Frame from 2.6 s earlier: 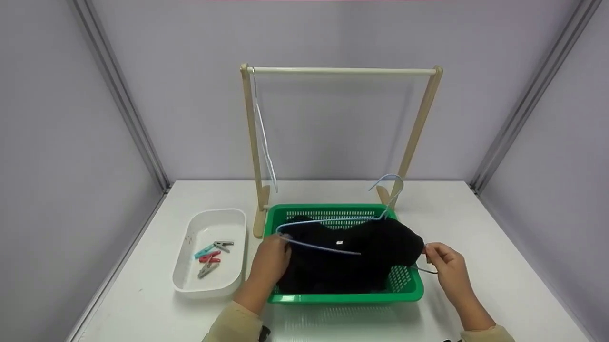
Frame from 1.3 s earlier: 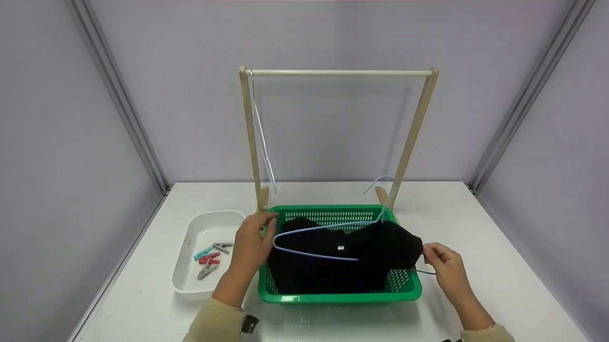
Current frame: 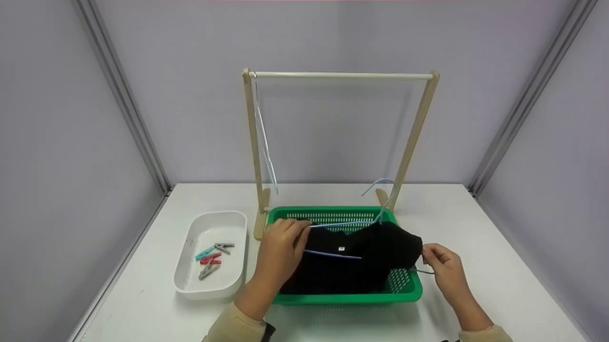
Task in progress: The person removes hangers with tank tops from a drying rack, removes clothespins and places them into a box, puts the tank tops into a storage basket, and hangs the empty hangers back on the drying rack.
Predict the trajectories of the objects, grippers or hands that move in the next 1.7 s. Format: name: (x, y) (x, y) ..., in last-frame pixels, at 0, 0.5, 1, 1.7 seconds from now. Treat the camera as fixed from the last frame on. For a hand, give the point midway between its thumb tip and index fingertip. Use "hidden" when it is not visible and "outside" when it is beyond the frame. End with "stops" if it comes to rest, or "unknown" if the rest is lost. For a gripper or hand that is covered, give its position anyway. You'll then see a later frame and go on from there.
right hand: (419, 250) (417, 249) (424, 232) unknown

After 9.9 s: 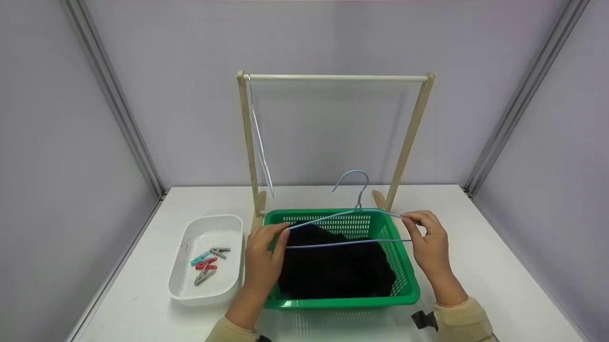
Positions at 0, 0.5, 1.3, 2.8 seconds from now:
left hand: (287, 228) (273, 226) (270, 245) unknown
right hand: (403, 218) (413, 216) (416, 221) unknown

